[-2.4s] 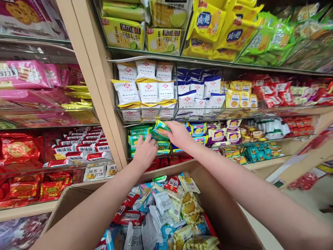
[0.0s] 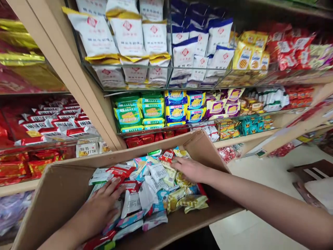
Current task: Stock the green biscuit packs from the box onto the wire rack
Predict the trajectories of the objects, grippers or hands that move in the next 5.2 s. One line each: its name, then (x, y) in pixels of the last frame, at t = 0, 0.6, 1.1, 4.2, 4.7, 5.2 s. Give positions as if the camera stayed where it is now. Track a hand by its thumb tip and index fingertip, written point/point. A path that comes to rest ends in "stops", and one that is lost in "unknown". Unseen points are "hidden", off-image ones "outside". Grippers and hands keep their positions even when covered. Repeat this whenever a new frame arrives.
green biscuit pack: (106, 246) (106, 246) (106, 246) (106, 246) (106, 246) outside
light blue snack packet: hidden hidden (111, 211) (136, 207) (107, 192) (104, 200)
white and green snack packet: hidden hidden hidden (165, 189) (169, 186) (178, 181)
left hand: (111, 207)/(125, 187) (111, 205)/(119, 185) (108, 210)/(117, 187) (119, 196)/(123, 195) (98, 188)/(102, 181) outside
right hand: (184, 173)/(171, 166) (175, 190)/(177, 182) (177, 175)/(173, 172) (176, 196)/(167, 189) (181, 182)/(170, 180) (180, 186)/(173, 182)

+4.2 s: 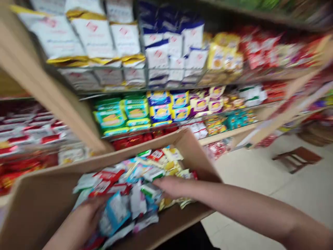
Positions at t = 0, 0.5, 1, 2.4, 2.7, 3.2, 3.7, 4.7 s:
green biscuit pack: outside outside outside (112, 207) (104, 149) (97, 110) stops
light blue snack packet: (114, 214) (82, 202) (78, 208) stops
white and green snack packet: (151, 192) (151, 189) (156, 184) (160, 178) stops
left hand: (101, 204)/(107, 203) (77, 199)/(82, 191) outside (105, 204)/(109, 193) (96, 161)/(94, 157) (101, 130)/(100, 122) (117, 134)/(107, 118) (119, 133)/(107, 116)
right hand: (162, 197)/(154, 191) (167, 183)/(156, 181) (165, 187)/(158, 183) (117, 213)/(125, 190) (116, 162)/(130, 143) (112, 111)/(116, 110) (112, 117)/(109, 114) (120, 123)/(112, 113)

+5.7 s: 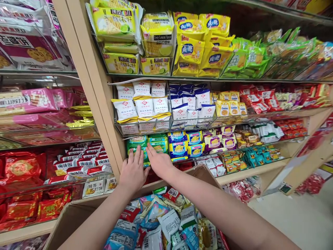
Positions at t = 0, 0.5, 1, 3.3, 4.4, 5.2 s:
light blue snack packet: (123, 235) (123, 235) (123, 235) (136, 235) (121, 229) (121, 229)
white and green snack packet: (188, 217) (188, 217) (188, 217) (200, 221) hidden (205, 218)
left hand: (148, 166)/(143, 151) (147, 167)/(144, 153) (135, 178)/(142, 169) (125, 247)/(132, 241) outside/(168, 243) outside
right hand: (154, 160)/(147, 148) (154, 163)/(148, 150) (167, 174)/(162, 167) (196, 215)/(192, 211) (186, 215)/(179, 209) outside

